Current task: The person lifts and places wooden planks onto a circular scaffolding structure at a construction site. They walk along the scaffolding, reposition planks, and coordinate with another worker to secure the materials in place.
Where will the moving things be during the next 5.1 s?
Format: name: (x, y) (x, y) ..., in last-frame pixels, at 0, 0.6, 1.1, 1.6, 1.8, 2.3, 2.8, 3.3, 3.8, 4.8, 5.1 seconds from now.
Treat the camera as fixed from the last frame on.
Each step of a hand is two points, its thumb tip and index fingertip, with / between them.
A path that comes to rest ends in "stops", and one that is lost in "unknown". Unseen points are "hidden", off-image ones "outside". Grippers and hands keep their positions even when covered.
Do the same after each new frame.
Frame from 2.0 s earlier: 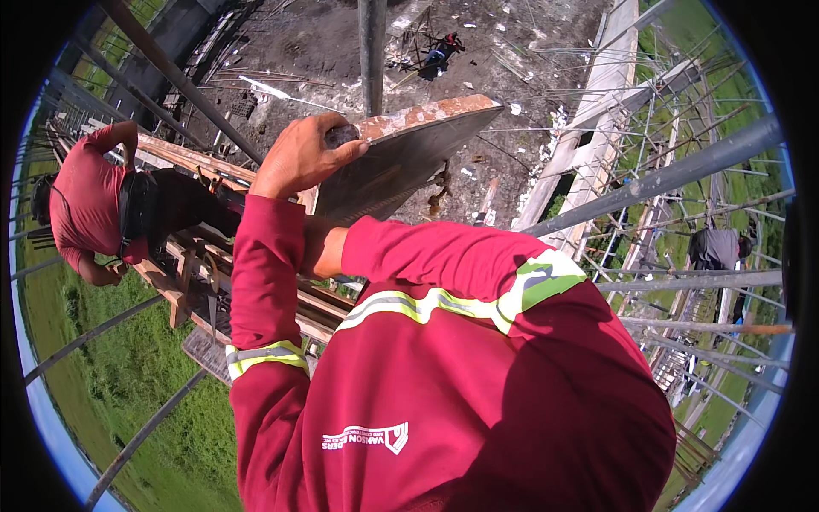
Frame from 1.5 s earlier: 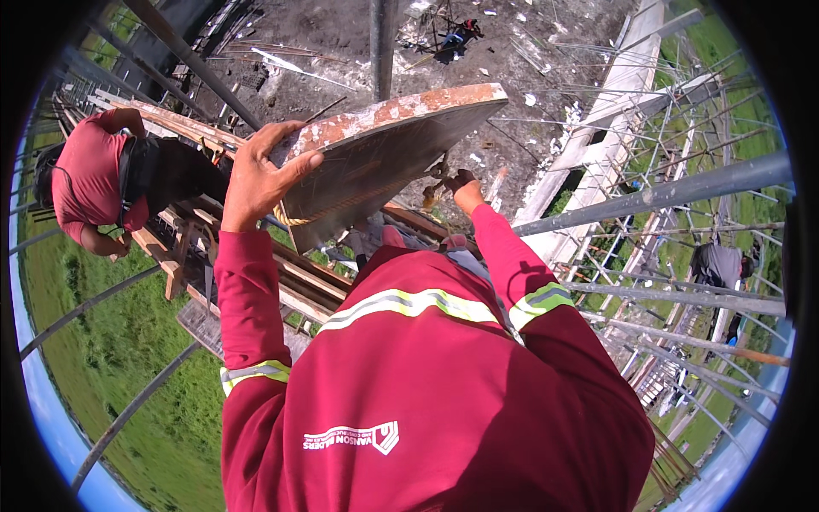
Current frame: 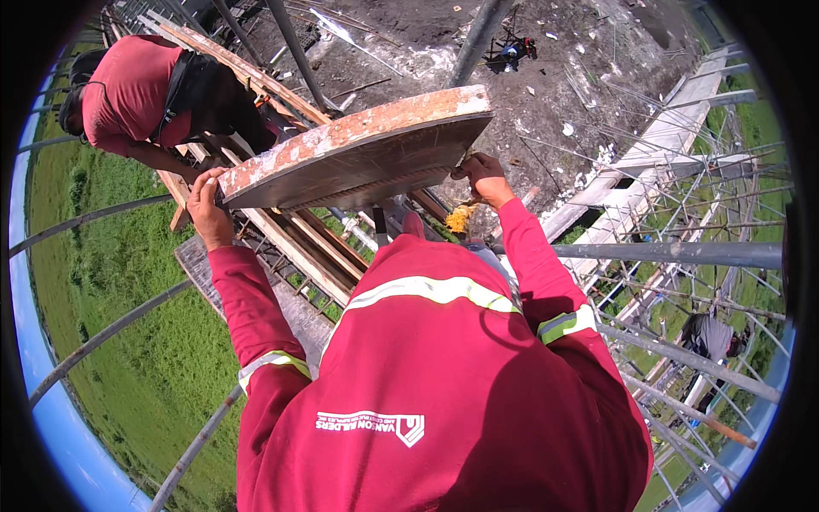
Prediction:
wood-framed plywood formwork panel: (358, 160) (385, 176) (394, 177) (391, 205) (393, 194) (375, 183) (377, 178) (376, 181) (373, 190) stops
yellow knotted rope: (461, 211) (444, 235) (451, 230) (458, 226) (461, 224) (444, 201) (461, 203) (456, 198) (455, 200) (446, 200) (458, 200)
left hand: (210, 183)/(219, 174) (445, 111)/(429, 116) (453, 184)/(459, 189) (467, 191)/(470, 188) (460, 191)/(463, 188) (447, 172)/(458, 170) (446, 177)/(451, 181) (445, 181)/(459, 178) (432, 191)/(443, 189) (440, 195)/(446, 188) (440, 197)/(445, 187)
right hand: (466, 161)/(461, 169) (448, 198)/(445, 192) (442, 208)/(442, 197) (451, 202)/(447, 204) (450, 200)/(458, 187) (447, 216)/(454, 206) (479, 220)/(480, 204) (465, 203)/(468, 201) (468, 215)/(474, 199) (446, 208)/(447, 196) (468, 221)/(470, 226)

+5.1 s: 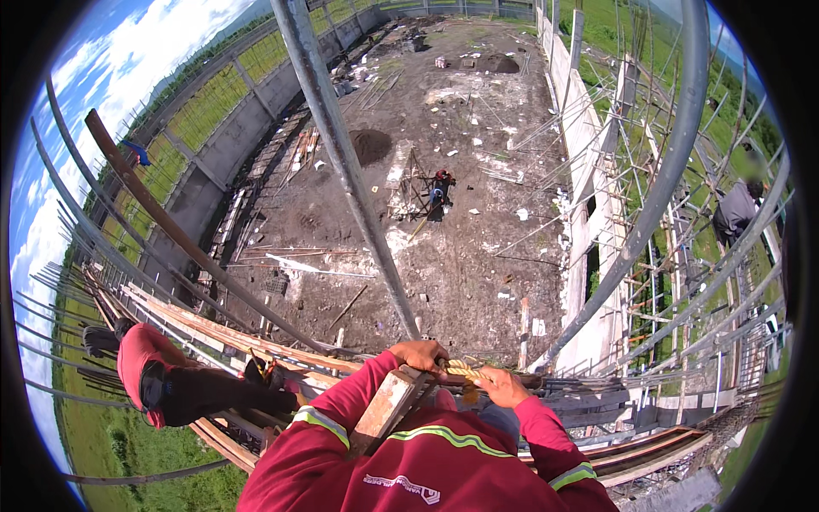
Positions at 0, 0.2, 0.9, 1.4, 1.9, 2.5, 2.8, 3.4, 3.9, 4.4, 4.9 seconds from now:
wood-framed plywood formwork panel: (390, 407) (403, 403) (431, 394) (425, 390) (410, 397) (400, 411) (399, 412) (387, 415) (384, 401) (386, 346) (382, 338)
yellow knotted rope: (461, 371) (460, 368) (490, 356) (472, 340) (459, 336) (454, 344) (458, 343) (446, 368) (433, 353) (352, 405) (550, 334)
left hand: (445, 379)/(446, 368) (455, 377)/(455, 363) (480, 358)/(475, 352) (477, 330)/(467, 328) (420, 346)/(427, 337) (426, 369)/(430, 341) (428, 372)/(427, 339) (404, 377)/(426, 338) (429, 316)/(436, 313) (393, 265)/(394, 265) (369, 256)/(374, 259)
right hand: (478, 381)/(484, 381) (464, 378)/(469, 374) (502, 364)/(506, 365) (468, 359)/(469, 360) (466, 352)/(472, 357) (463, 357)/(467, 359) (462, 345)/(462, 353) (444, 366)/(445, 361) (427, 356)/(425, 348) (341, 465)/(334, 458) (561, 329)/(528, 346)

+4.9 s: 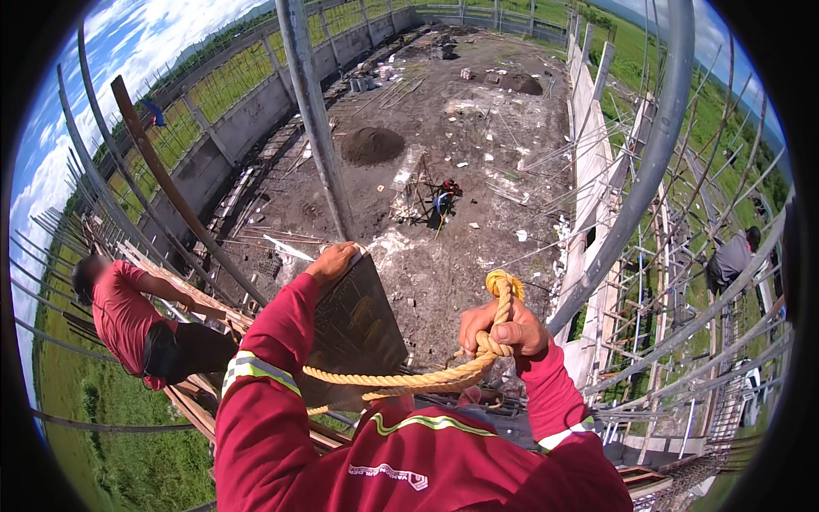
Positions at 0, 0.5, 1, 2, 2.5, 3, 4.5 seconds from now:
wood-framed plywood formwork panel: (352, 326) (368, 318) (380, 308) (377, 313) (376, 337) (343, 340) (344, 334)
yellow knotted rope: (493, 339) (372, 371) (438, 351) (493, 339) (437, 361) hidden hidden
left hand: (352, 247)/(357, 251) (393, 255)/(379, 235) (397, 247)/(390, 235) (407, 252)/(394, 242) (430, 252)/(415, 243) (387, 241)/(380, 229) (378, 240)/(376, 238)
right hand: (502, 335)/(472, 347) (347, 413)/(367, 422) (426, 366)/(447, 367) (476, 352)/(483, 347) (431, 379)/(439, 380) unknown

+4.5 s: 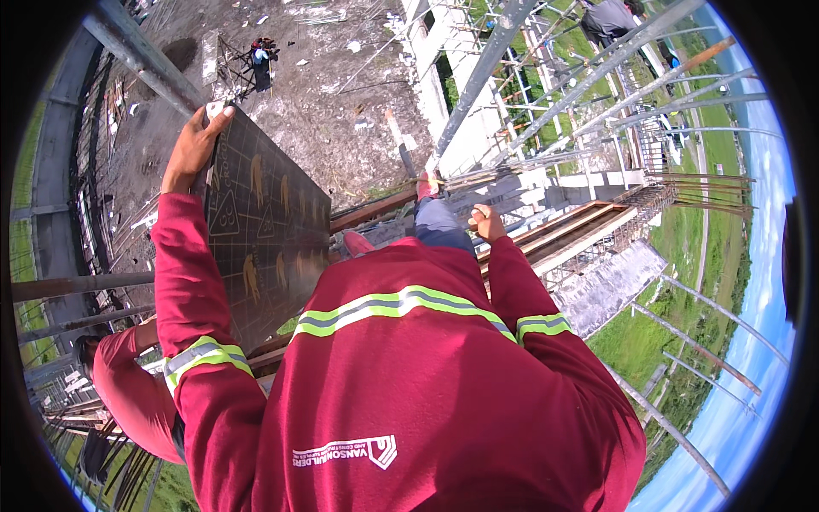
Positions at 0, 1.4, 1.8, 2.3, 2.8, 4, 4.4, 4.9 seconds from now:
wood-framed plywood formwork panel: (262, 230) (342, 246) (390, 217) (413, 210) (497, 186) (568, 210) (570, 208) (533, 241)
left hand: (229, 108)/(224, 111) (330, 272)/(302, 224) (373, 339)/(357, 257) (242, 406)/(209, 260) (485, 225)/(504, 160) (575, 250)/(589, 221) (578, 268)/(587, 231) (497, 199)/(496, 170)
right hand: (472, 214)/(471, 211) (391, 205)/(382, 175) (395, 216)/(381, 176) (390, 242)/(387, 199) (511, 201)/(514, 162) (572, 212)/(581, 212) (566, 220)/(574, 216) (538, 259)/(556, 253)

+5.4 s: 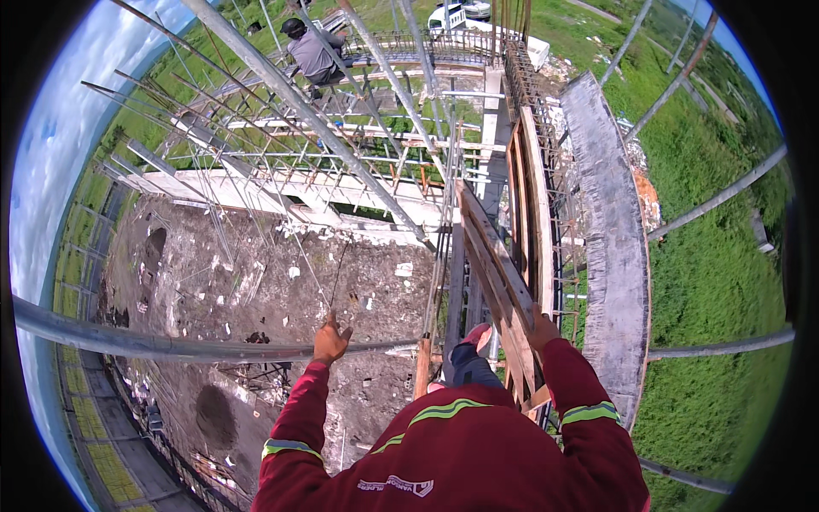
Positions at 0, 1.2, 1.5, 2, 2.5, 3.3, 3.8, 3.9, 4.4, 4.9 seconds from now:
wood-framed plywood formwork panel: (499, 288) (496, 264) (492, 261) (502, 252) (504, 214) (503, 193) (499, 194) (498, 197) (503, 195) (504, 183)
left hand: (349, 331)/(330, 312) (506, 280)/(491, 293) (509, 272)/(503, 283) (516, 263)/(507, 268) (524, 226)/(508, 231) (518, 198)/(501, 202) (509, 163)/(501, 168) (508, 167)/(500, 169) (364, 233)/(362, 221) (357, 225)/(357, 226)
right hand: (531, 335)/(537, 303) (530, 353)/(536, 330) (532, 356)/(540, 327) (532, 376)/(556, 358) (515, 374)/(538, 364) (501, 306)/(512, 309) (491, 254)/(502, 259) (490, 259)/(501, 264) (503, 261)/(519, 261) (512, 250)/(527, 244)

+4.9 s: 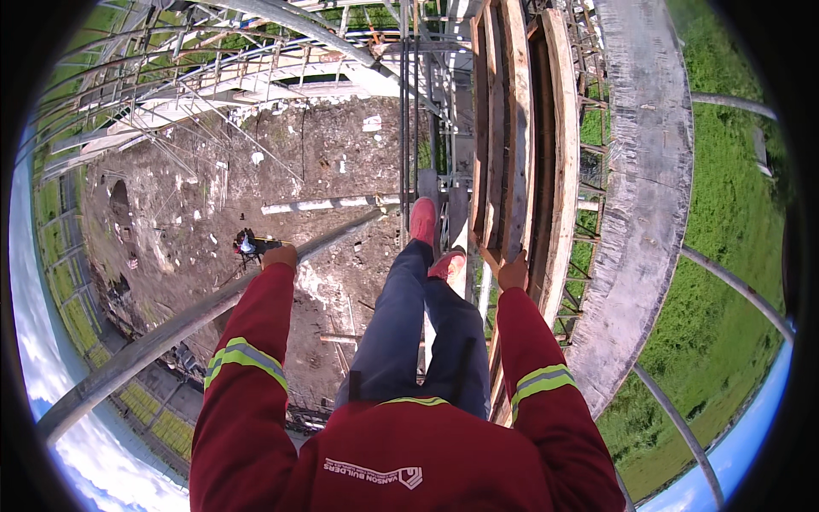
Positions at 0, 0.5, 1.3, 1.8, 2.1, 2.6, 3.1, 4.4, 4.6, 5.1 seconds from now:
wood-framed plywood formwork panel: (503, 134) (501, 119) (498, 116) (494, 100) (493, 92) (497, 92) outside outside outside outside
left hand: (287, 262)/(287, 259) (294, 271)/(293, 265) outside/(121, 3) outside outside/(125, 18) (102, 30)/(112, 39) (109, 35)/(116, 45) (81, 107)/(94, 114) (85, 106)/(93, 121) outside
right hand: (507, 263)/(529, 249) (509, 207)/(543, 199) (512, 177)/(540, 166) (498, 176)/(529, 160) (497, 146)/(528, 144) (502, 136)/(527, 135) (515, 11)/(535, 15) outside outside outside

